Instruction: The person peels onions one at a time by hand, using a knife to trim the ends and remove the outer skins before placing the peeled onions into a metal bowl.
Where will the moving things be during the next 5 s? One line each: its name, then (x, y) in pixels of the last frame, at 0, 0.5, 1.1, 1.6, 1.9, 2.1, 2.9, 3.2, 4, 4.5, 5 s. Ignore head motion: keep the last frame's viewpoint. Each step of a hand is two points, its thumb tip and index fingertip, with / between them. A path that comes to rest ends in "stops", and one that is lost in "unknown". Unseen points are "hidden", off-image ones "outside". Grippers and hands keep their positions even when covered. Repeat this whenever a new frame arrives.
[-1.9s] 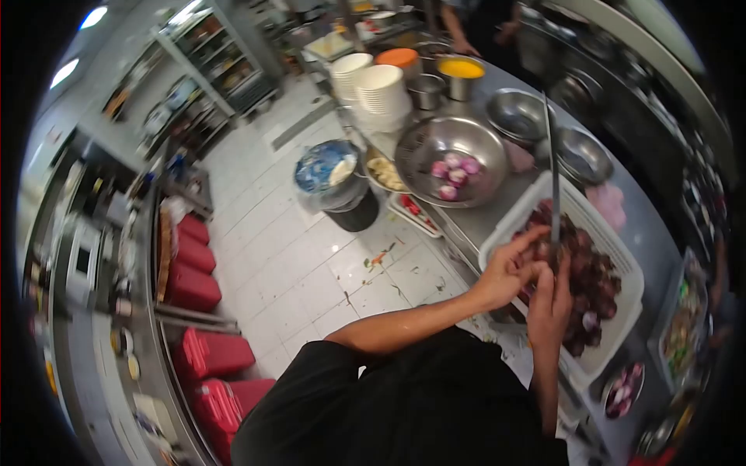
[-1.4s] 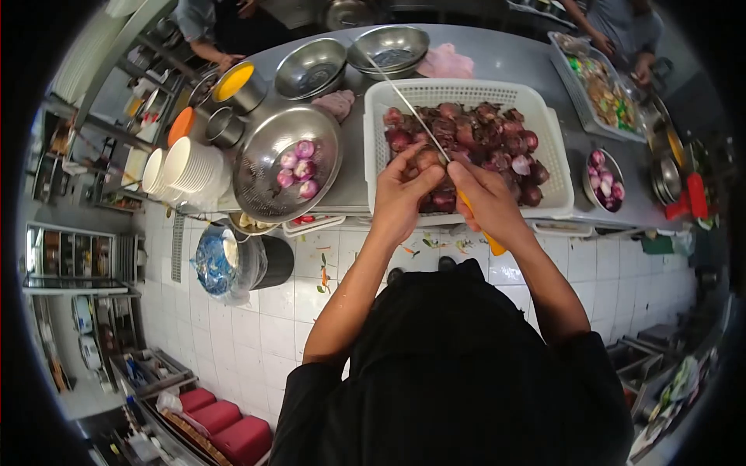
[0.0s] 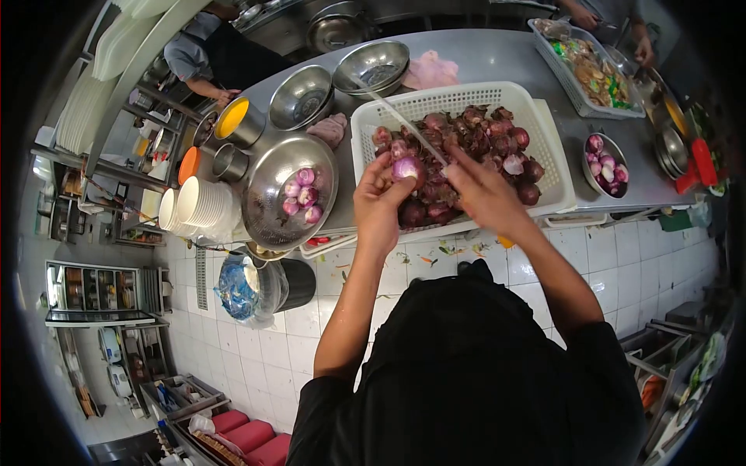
long knife with yellow handle: (434, 153) (391, 168) (425, 161) (456, 140) (448, 142) (437, 150) (425, 159) (443, 145) (386, 163) (420, 160) (437, 151)
small red onion: (407, 171) (404, 187) (412, 183) (407, 190) (407, 180) (411, 174) (414, 182) (410, 174) (398, 176) (406, 178) (409, 179)
left hand: (408, 178)/(397, 161) (421, 185)/(414, 172) (419, 195)/(409, 169) (408, 205)/(401, 174) (409, 192)/(404, 163) (408, 184)/(408, 162) (414, 194)/(412, 168) (409, 187)/(400, 148) (414, 181)/(406, 162) (411, 187)/(401, 163) (410, 193)/(399, 164)
right hand: (451, 171)/(453, 151) (432, 209)/(437, 169) (457, 171)/(471, 211) (477, 145)/(481, 184) (466, 158)/(457, 147) (461, 163)/(454, 147) (451, 171)/(451, 197) (462, 148)/(470, 191) (424, 203)/(432, 155) (445, 172)/(452, 208) (455, 154)/(448, 171)

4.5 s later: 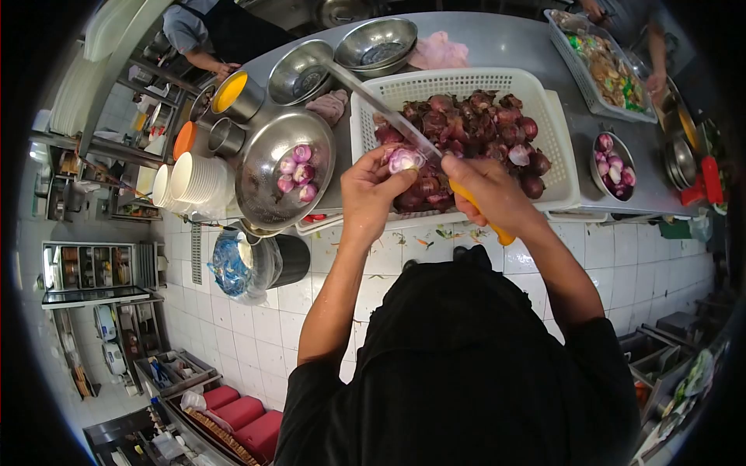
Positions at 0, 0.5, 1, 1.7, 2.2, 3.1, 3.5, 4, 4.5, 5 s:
long knife with yellow handle: (422, 144) (440, 136) (404, 137) (444, 121) (380, 139) (442, 124) (414, 132) (389, 144) (436, 128) (449, 120)
left hand: (410, 172)/(401, 146) (409, 178)/(399, 147) (419, 169)/(414, 144) (400, 169)/(390, 139) (412, 169)/(405, 149) (401, 181)/(392, 144) (404, 161)/(397, 145) (403, 166)/(399, 147) (414, 168)/(410, 144) (401, 160)/(397, 138)
right hand: (448, 159)/(453, 197) (460, 140)/(451, 158) (440, 174)/(441, 149) (460, 138)/(454, 136) (422, 187)/(436, 141) (458, 136)/(448, 147) (439, 167)/(448, 141) (431, 185)/(433, 151) (455, 153)/(442, 152) (466, 145)/(459, 137)

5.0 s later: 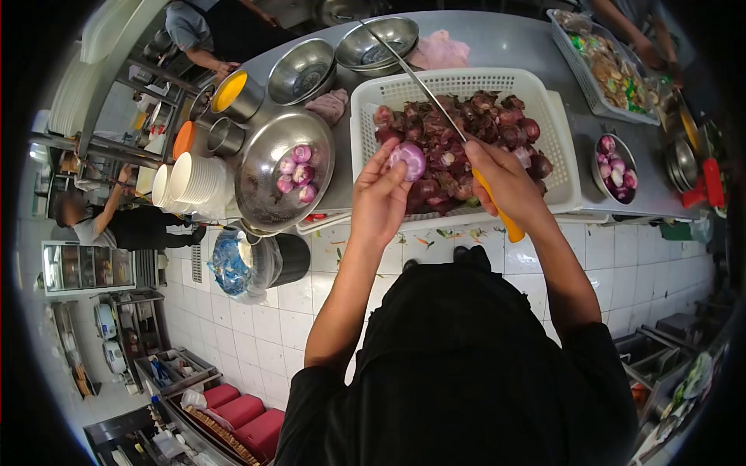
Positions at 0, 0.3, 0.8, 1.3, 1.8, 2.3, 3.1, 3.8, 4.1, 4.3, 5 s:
long knife with yellow handle: (450, 122) (426, 127) (373, 155) (375, 154) (447, 132) (472, 127) (529, 134) (595, 166) (608, 164) (609, 168) (455, 147)
small red onion: (407, 161) (405, 158) (418, 157) (413, 164) (411, 171) (289, 186) (287, 203) stops
small red onion: hidden hidden hidden hidden hidden hidden hidden hidden hidden (542, 169) (399, 128)
left hand: (401, 163)/(397, 141) (419, 170)/(401, 142) (423, 182)/(408, 155) (421, 189)/(412, 163) (415, 192)/(397, 148) (295, 183)/(287, 180) (189, 218)/(174, 214) (433, 145)/(431, 134) (543, 182)/(553, 168) (542, 182)/(550, 165) (398, 139)/(384, 115)
right hand: (468, 148)/(461, 140) (460, 162)/(445, 146) (437, 202)/(443, 136) (430, 201)/(431, 152) (464, 140)/(461, 160) (494, 135)/(496, 171) (544, 147)/(535, 147) (610, 186)/(596, 177) (624, 181)/(606, 170) (626, 189)/(606, 178) (499, 198)/(500, 160)

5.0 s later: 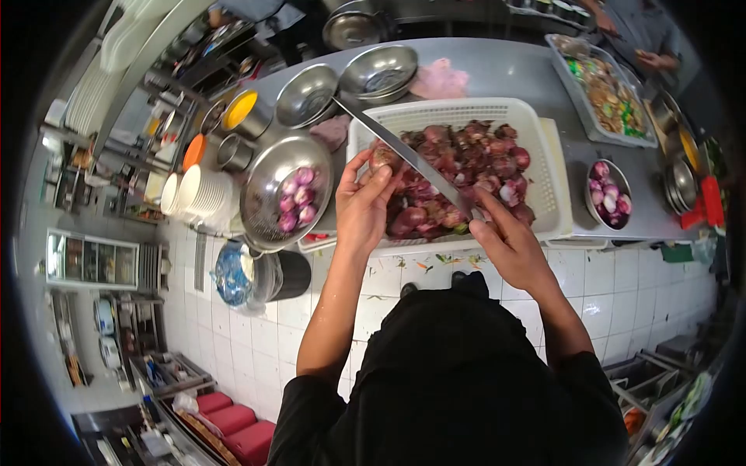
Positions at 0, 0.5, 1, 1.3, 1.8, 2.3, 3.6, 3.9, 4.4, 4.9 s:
long knife with yellow handle: (436, 178) (394, 198) (383, 191) (376, 187) (377, 184) (397, 173) (453, 159) (463, 175) (459, 174) (400, 184)
small red onion: (386, 160) (359, 190) (388, 208) (385, 211) (384, 211) (402, 194) (395, 196) (392, 193) (392, 186) (394, 195)
left hand: (384, 170)/(373, 147) (372, 188)/(366, 169) (408, 208)/(406, 196) (400, 211)/(396, 193) (405, 214)/(392, 192) (403, 192)/(398, 176) (394, 200)/(394, 179) (389, 196)/(389, 178) (394, 190)/(388, 172) (403, 195)/(403, 176)
right hand: (475, 227)/(481, 190) (436, 243)/(447, 202) (419, 239)/(433, 192) (409, 234)/(421, 192) (408, 227)/(422, 191) (422, 202)/(421, 195) (473, 175)/(468, 199) (471, 191)/(476, 173) (470, 189)/(480, 178) (427, 223)/(444, 191)

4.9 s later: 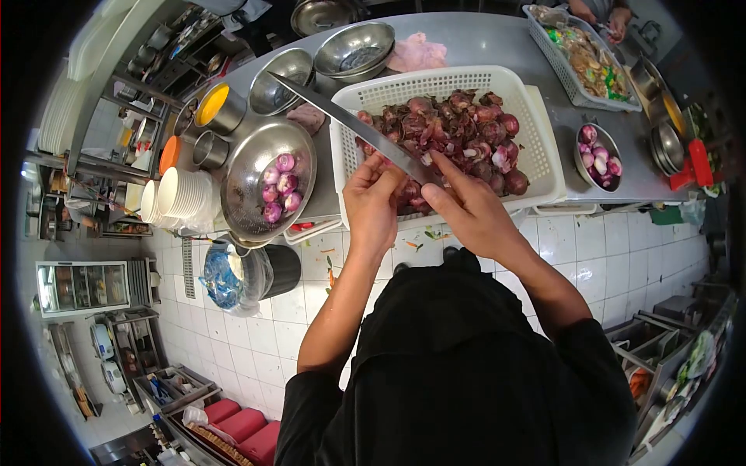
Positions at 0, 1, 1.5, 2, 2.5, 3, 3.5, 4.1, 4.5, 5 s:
long knife with yellow handle: (394, 154) (399, 145) (427, 123) (430, 123) (345, 157) (355, 151) (420, 124) (384, 131) (364, 143) (399, 142)
small red onion: (387, 168) (398, 172) (389, 167) (378, 157) (379, 161) (380, 167) (370, 161) (383, 156) (378, 162) (382, 165)
left hand: (397, 166)/(394, 147) (397, 183)/(391, 153) (379, 170)/(383, 144) (363, 158)/(372, 152) (379, 171)/(380, 159) (375, 167)/(374, 156) (359, 163)/(366, 142) (384, 160)/(380, 145) (387, 168)/(386, 151) (381, 179)/(374, 152)
right hand: (428, 192)/(439, 159) (420, 165)/(422, 181) (440, 137)/(442, 170) (440, 137)/(438, 133) (394, 201)/(402, 153) (402, 185)/(399, 166) (436, 138)/(432, 140) (419, 170)/(428, 133) (405, 186)/(412, 143) (432, 148)/(448, 208)

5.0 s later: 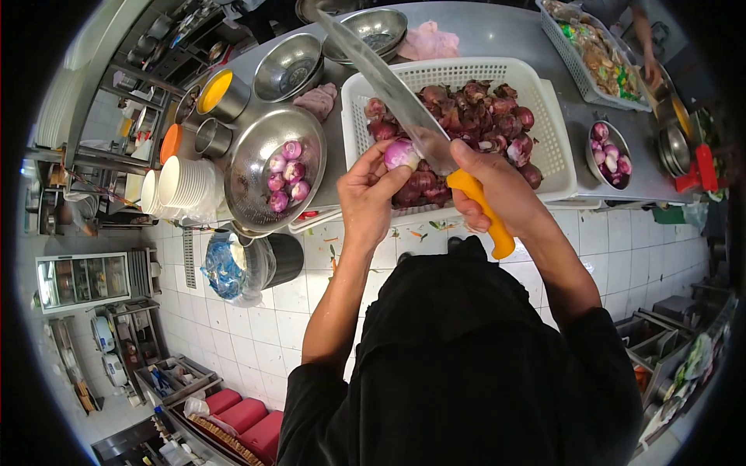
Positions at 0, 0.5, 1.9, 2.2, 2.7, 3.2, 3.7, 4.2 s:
long knife with yellow handle: (424, 132) (447, 123) (427, 128) (467, 114) (412, 136) (382, 139) (463, 118) (552, 127)
small red onion: (401, 155) (387, 147) (410, 165) (387, 165) (405, 155) (401, 166) (290, 189) (266, 181)
left hand: (400, 169)/(393, 141) (384, 157)/(380, 131) (412, 179)/(398, 149) (387, 180)/(373, 149) (410, 168)/(396, 142) (406, 181)/(390, 154) (290, 195)/(280, 178) (385, 159)/(386, 141)
right hand: (459, 140)/(472, 202) (467, 139)/(459, 134) (459, 144)/(472, 203) (480, 121)/(483, 165) (444, 177)/(448, 137) (424, 178)/(420, 175) (476, 129)/(476, 124) (566, 141)/(551, 136)

